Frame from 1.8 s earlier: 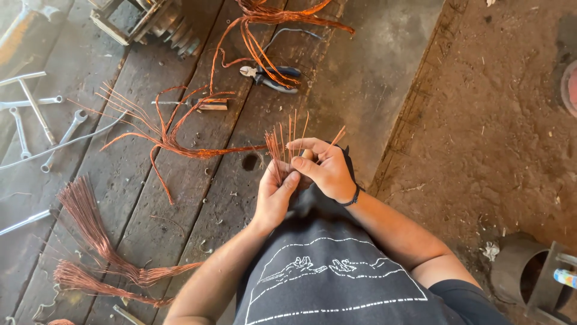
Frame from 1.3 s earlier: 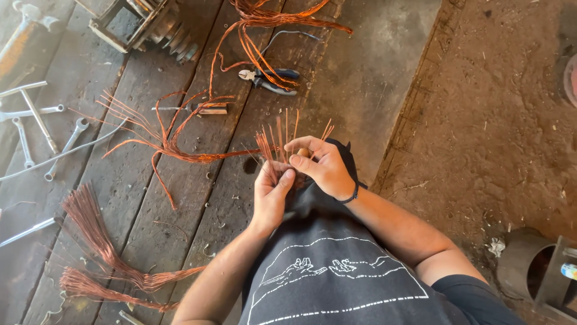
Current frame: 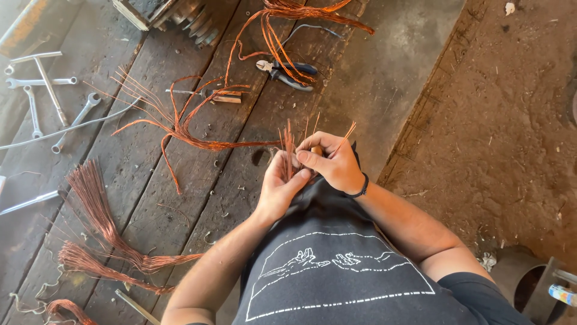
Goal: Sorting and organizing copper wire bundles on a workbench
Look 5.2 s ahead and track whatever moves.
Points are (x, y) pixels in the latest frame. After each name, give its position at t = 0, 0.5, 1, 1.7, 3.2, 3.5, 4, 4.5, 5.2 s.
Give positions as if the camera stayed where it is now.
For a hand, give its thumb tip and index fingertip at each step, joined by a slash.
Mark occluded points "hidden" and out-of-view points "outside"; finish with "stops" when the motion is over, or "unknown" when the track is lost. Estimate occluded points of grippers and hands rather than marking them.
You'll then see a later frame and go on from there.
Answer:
bundle of copper wire strands: (290, 161) (292, 159) (292, 159) (289, 161) (330, 180) (322, 168) (319, 164) (313, 162) (304, 164)
left hand: (307, 169)/(301, 165) (301, 167)/(298, 167) (300, 162)/(309, 163) (290, 165)/(292, 168) (331, 189)/(333, 187) (329, 177)/(332, 177) (326, 172)/(329, 172) (323, 170)/(326, 170) (313, 168)/(318, 169)
right hand: (299, 154)/(299, 149) (300, 156)/(297, 143) (302, 153)/(302, 150) (299, 158)/(300, 159) (353, 190)/(352, 192) (352, 183)/(359, 190) (359, 173)/(366, 180) (364, 174)/(366, 175) (357, 174)/(357, 192)

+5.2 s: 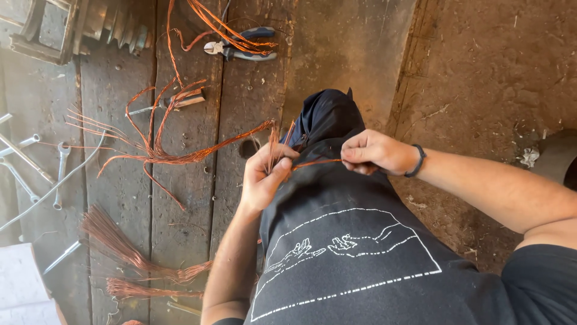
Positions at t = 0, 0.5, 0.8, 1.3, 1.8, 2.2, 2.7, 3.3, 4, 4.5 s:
bundle of copper wire strands: (279, 157) (272, 147) (283, 146) (282, 146) (274, 143) (274, 146) (275, 151) (279, 149) (280, 150) (285, 147)
left hand: (288, 160)/(295, 158) (283, 156)/(293, 147) (303, 152)/(309, 145) (302, 154)/(306, 146) (290, 154)/(287, 148) (288, 155)/(287, 152) (287, 158)/(285, 155) (290, 159)/(284, 158) (290, 160)/(285, 161) (293, 159)/(290, 154)
right hand: (341, 148)/(347, 166) (338, 120)/(334, 116) (287, 150)/(285, 137) (285, 151)/(286, 149) (287, 149)/(289, 145) (287, 147)/(286, 145) (292, 146)/(290, 143) (293, 144)/(278, 131) (287, 143)/(286, 146) (293, 142)/(291, 134)

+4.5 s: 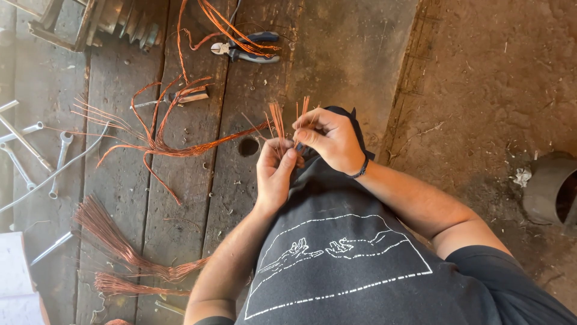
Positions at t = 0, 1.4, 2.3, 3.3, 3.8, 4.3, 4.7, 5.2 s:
bundle of copper wire strands: (286, 138) (276, 141) (276, 139) (277, 141) (275, 141) (274, 146) (274, 147) (281, 148)
left hand: (293, 151)/(290, 147) (285, 151)/(285, 148) (281, 149)/(284, 148) (288, 149)/(289, 151) (276, 149)/(287, 153) (266, 148)/(277, 150) (274, 148)/(282, 151) (296, 156)/(291, 145)
right hand: (294, 132)/(292, 125) (290, 126)/(284, 131) (285, 138)/(286, 137) (278, 140)/(275, 132) (278, 138)/(279, 138) (283, 136)/(282, 140) (288, 130)/(289, 135) (305, 115)/(308, 106)

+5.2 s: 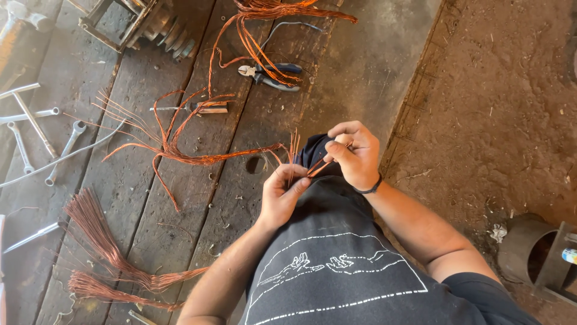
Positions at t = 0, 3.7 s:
bundle of copper wire strands: (297, 170) (338, 174)
left hand: (308, 179)/(304, 168) (346, 187)/(343, 189)
right hand: (326, 143)/(329, 135) (372, 175)/(373, 182)

